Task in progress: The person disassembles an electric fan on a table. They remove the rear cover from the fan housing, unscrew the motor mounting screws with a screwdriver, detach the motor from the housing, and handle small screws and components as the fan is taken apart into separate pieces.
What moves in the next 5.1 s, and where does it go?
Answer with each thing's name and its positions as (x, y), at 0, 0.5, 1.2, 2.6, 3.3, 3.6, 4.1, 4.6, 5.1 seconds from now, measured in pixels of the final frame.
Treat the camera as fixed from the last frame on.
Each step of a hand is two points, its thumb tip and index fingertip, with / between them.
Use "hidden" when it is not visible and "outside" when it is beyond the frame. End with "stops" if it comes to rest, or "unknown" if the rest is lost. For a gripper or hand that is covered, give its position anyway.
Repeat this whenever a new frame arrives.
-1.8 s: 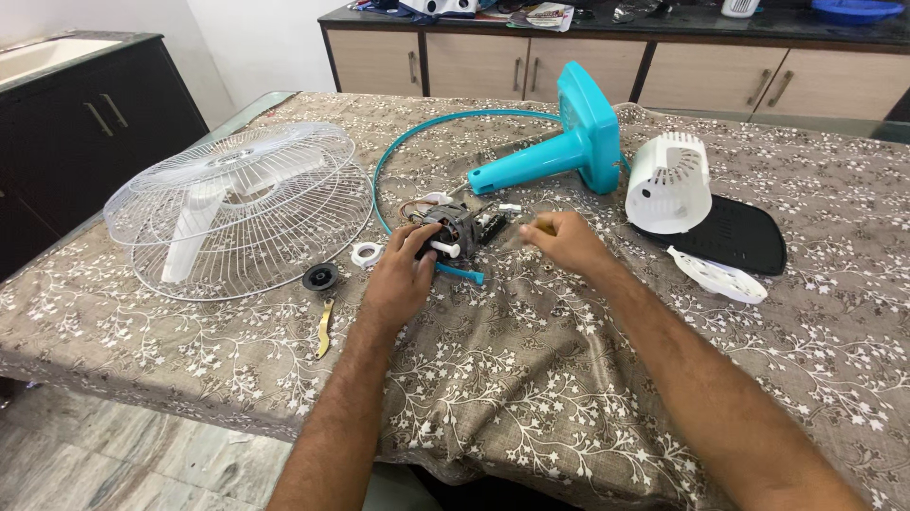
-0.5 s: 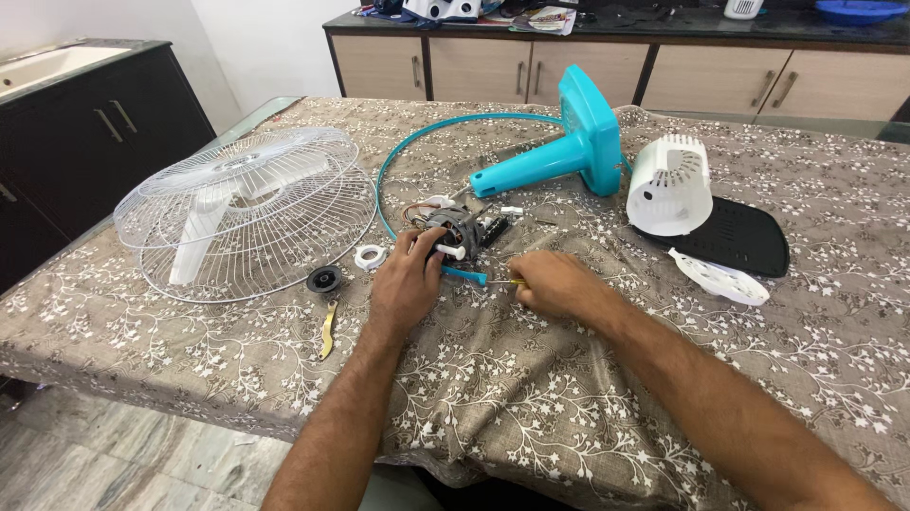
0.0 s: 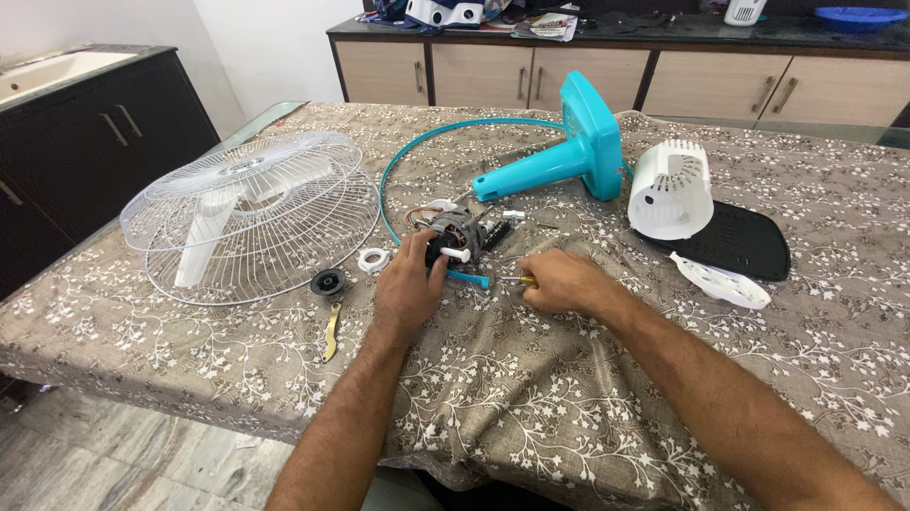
fan motor: (455, 238) (449, 235) (450, 240) (475, 268) stops
yellow-handled screwdriver: (526, 280) (490, 219) (492, 224) (496, 247) (527, 206) (532, 253) (516, 251) (514, 250) (508, 251)
left hand: (444, 260)/(430, 234) (443, 253)/(435, 224) (435, 253)/(429, 224) (460, 271)/(461, 241) stops
right hand: (539, 293)/(538, 286) (469, 230)/(469, 216) (469, 227)/(467, 213) (480, 259)/(476, 245) (504, 209)/(494, 196) (528, 262)/(527, 252) (516, 263)/(510, 246) (519, 262)/(528, 253) (518, 265)/(529, 246)

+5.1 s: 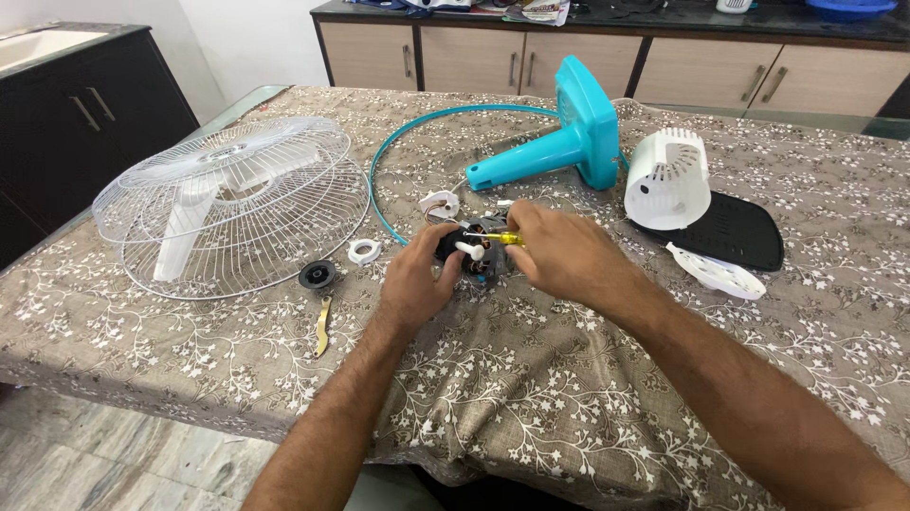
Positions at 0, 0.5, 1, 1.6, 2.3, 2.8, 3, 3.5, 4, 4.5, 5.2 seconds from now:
yellow-handled screwdriver: (503, 237) (499, 234) (498, 229) (499, 231) (493, 232) (480, 229) (488, 231) (481, 230) (488, 238) (482, 240) (487, 223)
right hand: (513, 252)/(524, 232) (509, 234)/(521, 235) (503, 235)/(517, 222) (505, 242)/(516, 223) (491, 246)/(505, 222) (493, 230)/(508, 226) (490, 243)/(504, 224) (485, 234)/(503, 229) (491, 251)/(503, 231) (486, 230)/(502, 247) (476, 236)/(492, 226)

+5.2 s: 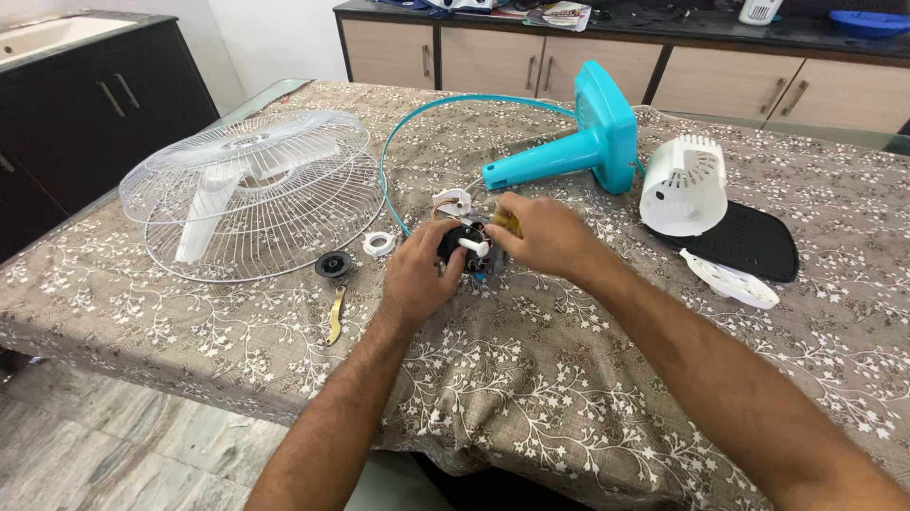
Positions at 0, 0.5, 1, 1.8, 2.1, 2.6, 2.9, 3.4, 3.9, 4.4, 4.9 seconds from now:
yellow-handled screwdriver: (502, 221) (478, 234) (473, 238) (537, 298) (530, 300) (576, 259) (549, 262) (580, 284) (572, 285) (569, 284) (560, 296)
small metal screw: hidden hidden hidden hidden hidden (534, 274) (514, 280) hidden hidden hidden hidden
right hand: (491, 233)/(507, 224) (482, 237)/(475, 223) (474, 234)/(476, 223) (528, 313)/(524, 297) (541, 311)/(527, 301) (553, 274)/(541, 275) (524, 279)/(520, 273) (567, 302)/(556, 295) (574, 299)/(570, 293) (563, 301)/(555, 290) (552, 310)/(536, 292)

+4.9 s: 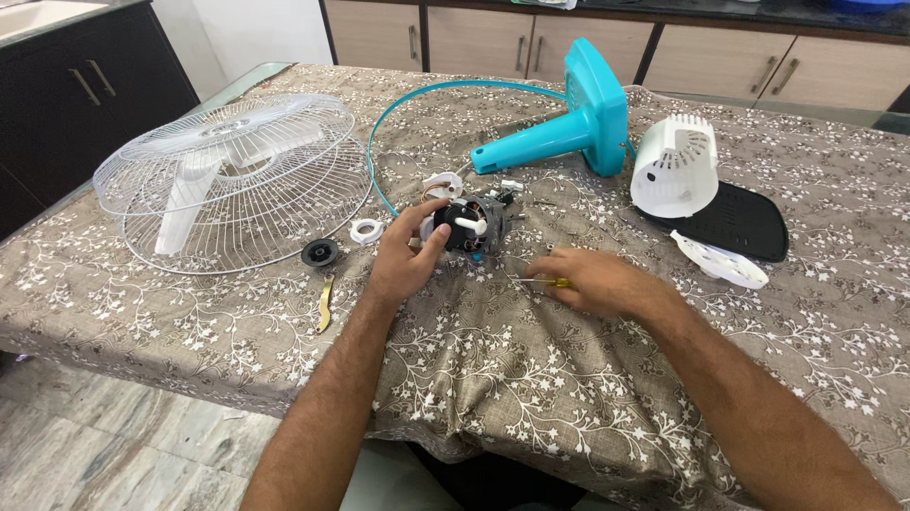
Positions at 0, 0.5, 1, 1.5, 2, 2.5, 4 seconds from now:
yellow-handled screwdriver: (555, 282) (554, 280) (557, 280) (568, 264) (588, 253) (573, 252) (503, 276)
small metal screw: hidden hidden hidden hidden hidden (526, 248) (473, 275)
left hand: (444, 228)/(446, 202) (439, 220)/(445, 202) (429, 211)/(428, 199) (506, 285)/(509, 283) (529, 280)/(529, 273) (524, 251)/(524, 241) (464, 270)/(462, 260)
right hand: (547, 296)/(530, 279) (546, 293)/(533, 285) (549, 295)/(550, 293) (559, 278)/(554, 273) (572, 267)/(563, 259) (561, 262)/(548, 250) (489, 283)/(488, 275)

